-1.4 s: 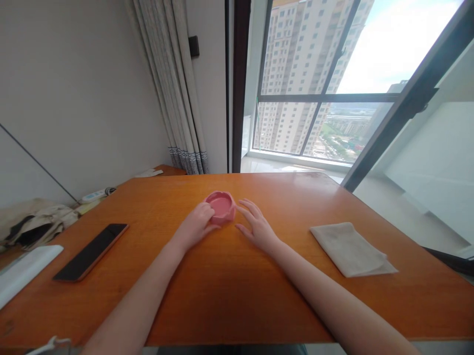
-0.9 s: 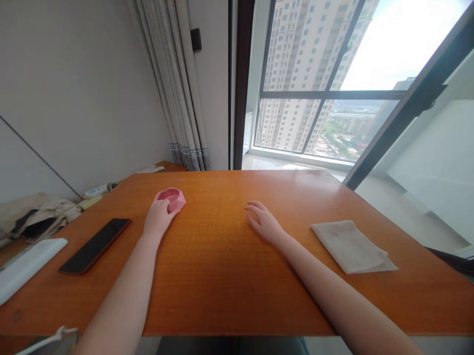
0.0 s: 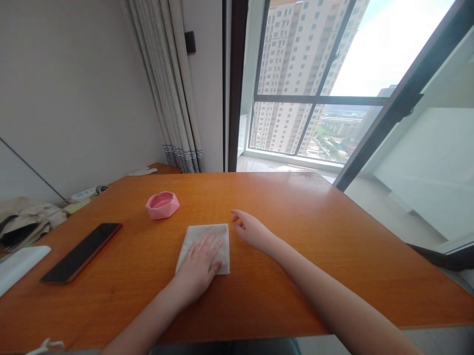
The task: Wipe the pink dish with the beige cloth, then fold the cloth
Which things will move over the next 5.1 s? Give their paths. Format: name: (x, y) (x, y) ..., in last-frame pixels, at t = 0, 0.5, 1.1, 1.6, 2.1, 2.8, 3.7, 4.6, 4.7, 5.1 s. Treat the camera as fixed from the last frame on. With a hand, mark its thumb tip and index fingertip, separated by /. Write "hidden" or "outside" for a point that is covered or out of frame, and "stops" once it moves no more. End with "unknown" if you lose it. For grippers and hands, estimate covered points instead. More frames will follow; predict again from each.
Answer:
pink faceted dish: (162, 205) (162, 205) (162, 205) (162, 205) (162, 205) (221, 205) (237, 212) (238, 211) (238, 211) (234, 209)
beige cloth: (205, 248) (131, 249) (126, 251) (126, 251) (126, 251) (126, 251) (132, 249) (261, 186) (263, 181) (241, 208)
left hand: (219, 261)/(223, 242) (134, 250)/(146, 242) (238, 211)/(240, 213) (237, 214)/(240, 216) (224, 209)/(228, 209) (229, 214)/(226, 210) (117, 242)/(120, 235) (220, 202)/(221, 196) (227, 208)/(227, 202) (226, 210)/(221, 199)
right hand: (234, 226)/(227, 216) (245, 216)/(243, 211) (239, 210)/(236, 211) (238, 211)/(237, 213) (236, 212)/(233, 212) (247, 199)/(244, 194) (248, 199)/(245, 195) (265, 192)/(261, 181) (260, 195)/(256, 180) (233, 224)/(235, 221)

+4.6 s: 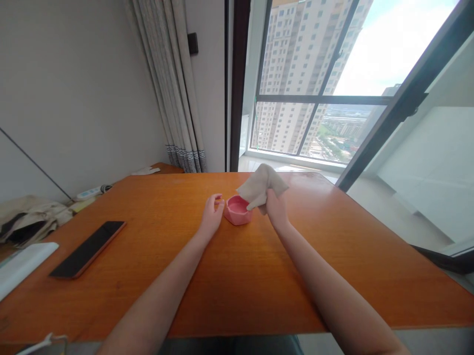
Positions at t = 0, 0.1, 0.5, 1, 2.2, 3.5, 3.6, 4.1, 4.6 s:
pink faceted dish: (238, 210) (238, 210) (235, 208) (226, 200) (221, 200) (226, 200) (221, 200) (223, 204) (230, 200)
beige cloth: (261, 185) (264, 181) (242, 207) (238, 207) (230, 215) (228, 222) (226, 221) (221, 224) (230, 220)
left hand: (222, 200)/(222, 195) (228, 207)/(228, 201) (227, 209)/(223, 198) (225, 204)/(223, 199) (220, 206)/(212, 196) (223, 205)/(216, 192) (219, 207)/(213, 191) (218, 204)/(210, 197) (226, 206)/(214, 194)
right hand: (266, 191)/(262, 180) (261, 194)/(257, 179) (234, 223)/(236, 219) (228, 219)/(223, 218) (229, 218)/(224, 217) (228, 220)/(225, 221) (229, 220)/(227, 220) (223, 226)/(219, 223) (230, 220)/(227, 221)

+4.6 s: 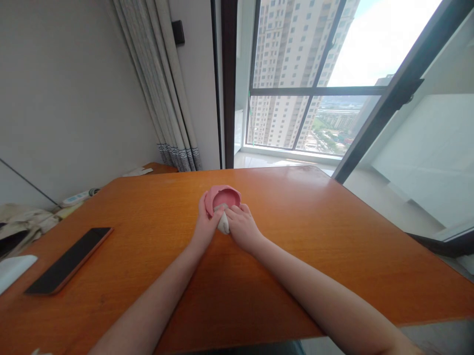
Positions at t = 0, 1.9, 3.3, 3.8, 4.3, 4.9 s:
pink faceted dish: (223, 199) (222, 209) (223, 213) (232, 223) (228, 219) (223, 214)
beige cloth: (224, 221) (238, 203) (234, 204) (238, 204) (239, 205) (236, 208)
left hand: (219, 206)/(206, 193) (214, 203)/(214, 202) (213, 201)/(215, 197) (227, 208)/(225, 202) unknown
right hand: (224, 220)/(222, 221) (236, 210)/(234, 190) (230, 211)/(229, 198) (239, 204)/(233, 196) (234, 212)/(231, 198) (233, 214)/(228, 203)

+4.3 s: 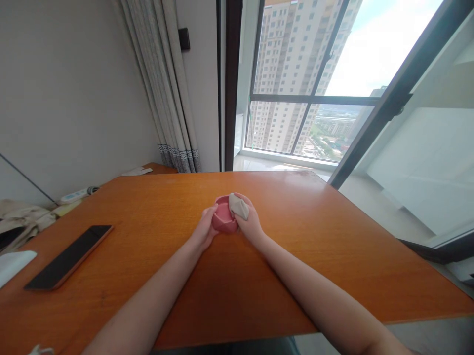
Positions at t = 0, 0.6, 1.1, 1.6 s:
right hand: (234, 213)/(231, 200) (233, 216)/(229, 204) (226, 223)/(223, 215) (226, 225)/(221, 217)

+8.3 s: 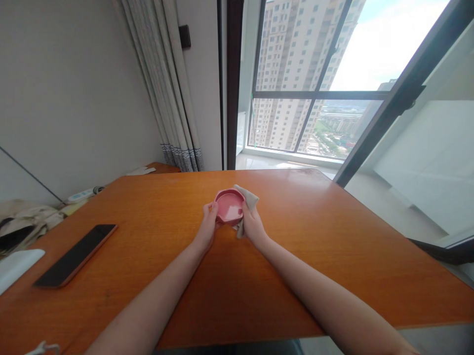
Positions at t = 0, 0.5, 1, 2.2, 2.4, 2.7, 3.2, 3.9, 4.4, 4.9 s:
pink faceted dish: (230, 206) (230, 207) (228, 214) (226, 211) (232, 216) (224, 211) (208, 205) (275, 191) (298, 197) (298, 200)
beige cloth: (247, 206) (248, 204) (246, 205) (241, 221) (249, 206) (239, 221) (227, 228) (232, 225) (231, 235) (222, 230)
left hand: (215, 202)/(219, 202) (224, 207)/(221, 200) (219, 207)/(222, 203) (222, 207)/(220, 200) (226, 209)/(223, 205) (216, 205)/(217, 201) (198, 203)/(202, 201) (241, 239)/(239, 229) (238, 235)/(237, 240) (197, 203)/(199, 207)
right hand: (242, 201)/(239, 190) (244, 203)/(241, 193) (247, 197)/(235, 202) (244, 203)/(236, 202) (247, 202)/(240, 202) (243, 203)/(234, 204) (232, 206)/(224, 209) (284, 188)/(278, 184) (311, 193)/(306, 191) (315, 193)/(319, 188)

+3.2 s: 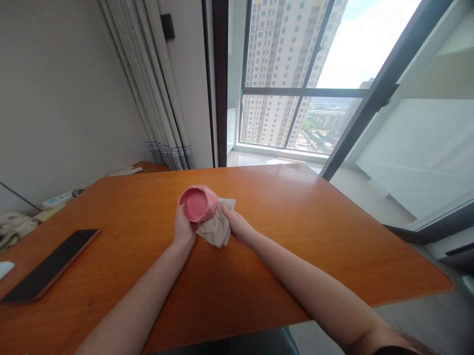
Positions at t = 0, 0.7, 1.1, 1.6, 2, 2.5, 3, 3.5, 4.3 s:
pink faceted dish: (198, 203) (264, 187) (287, 192) stops
beige cloth: (218, 226) (222, 222) (222, 232) (213, 228) (198, 225) (225, 216) stops
left hand: (187, 202)/(191, 199) (232, 236)/(229, 226) (229, 232)/(228, 236) (187, 202)/(188, 206) (172, 208)/(170, 209) (191, 211)/(185, 215) (191, 216)/(184, 221) (191, 214)/(184, 219) (206, 212)/(208, 202)
right hand: (222, 203)/(214, 206) (273, 184)/(268, 180) (299, 187)/(295, 185) (303, 187)/(306, 182) (217, 232)/(211, 225) (255, 207)/(258, 203) (256, 214)/(260, 210) (258, 216)/(254, 212) (239, 211)/(239, 204)

